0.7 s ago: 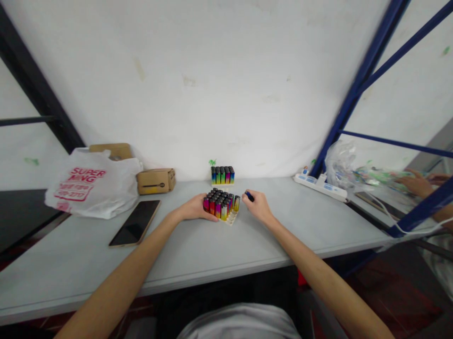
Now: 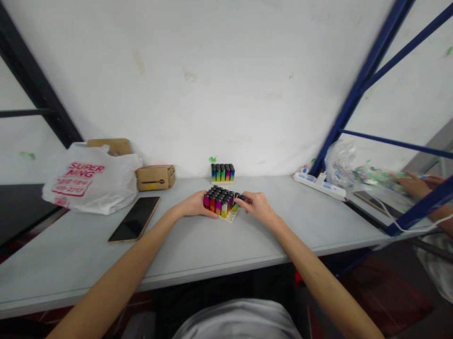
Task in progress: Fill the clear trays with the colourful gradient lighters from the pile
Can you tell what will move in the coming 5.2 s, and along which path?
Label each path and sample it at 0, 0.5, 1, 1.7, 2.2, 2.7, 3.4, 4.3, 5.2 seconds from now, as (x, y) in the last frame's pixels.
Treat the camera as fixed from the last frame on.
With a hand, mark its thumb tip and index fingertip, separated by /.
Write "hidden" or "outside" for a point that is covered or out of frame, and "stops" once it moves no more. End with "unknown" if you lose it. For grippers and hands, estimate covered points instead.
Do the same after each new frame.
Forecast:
tray of pink and multicolour gradient lighters: (220, 202) (221, 202) (222, 202) (222, 202) (222, 203) (223, 202) (222, 202) (222, 202) (224, 182)
red-yellow gradient lighter: (250, 203) (252, 199) (253, 196) (254, 184) (252, 194) (251, 192) (237, 203) (235, 205) (238, 198)
left hand: (218, 218)/(221, 202) (218, 218)/(220, 204) (218, 218)/(218, 203) (218, 218)/(219, 204) (218, 218)/(219, 203) (218, 218)/(220, 202) (217, 218)/(219, 201) (218, 218)/(218, 203) (226, 192)/(214, 188)
right hand: (236, 200)/(244, 207) (232, 202)/(241, 205) (248, 196)/(254, 194) (252, 184)/(249, 184) (251, 185)/(253, 198) (253, 182)/(245, 192) (234, 202)/(243, 203) (233, 205)/(242, 207) (227, 192)/(230, 178)

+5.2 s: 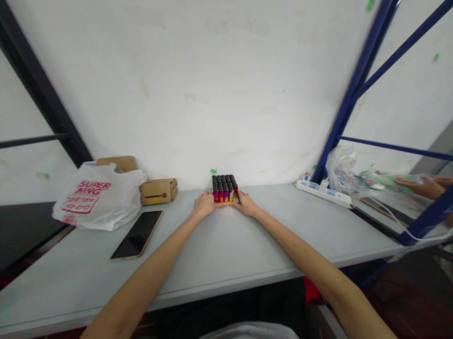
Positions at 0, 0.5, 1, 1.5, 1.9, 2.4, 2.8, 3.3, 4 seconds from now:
tray of pink and multicolour gradient lighters: (225, 193) (224, 192) (224, 193) (227, 210) (227, 211) (228, 211) (228, 210) (217, 200) (217, 186)
tray of blue and green gradient lighters: (224, 179) (224, 179) (224, 179) (227, 191) (225, 192) (225, 195) (242, 195) (258, 205) (261, 208)
left hand: (228, 203)/(216, 200) (227, 204)/(216, 203) (226, 206)/(215, 205) (228, 222)/(217, 219) (228, 223)/(216, 217) (224, 222)/(214, 213) (224, 224)/(217, 206) (216, 212)/(209, 196) (213, 195)/(205, 192)
right hand: (229, 204)/(231, 189) (227, 204)/(230, 189) (226, 206)/(230, 190) (233, 226)/(232, 204) (233, 186)/(233, 186) (213, 189)/(221, 190) (231, 185)/(238, 188) (242, 192)/(250, 197) (240, 208)/(243, 194)

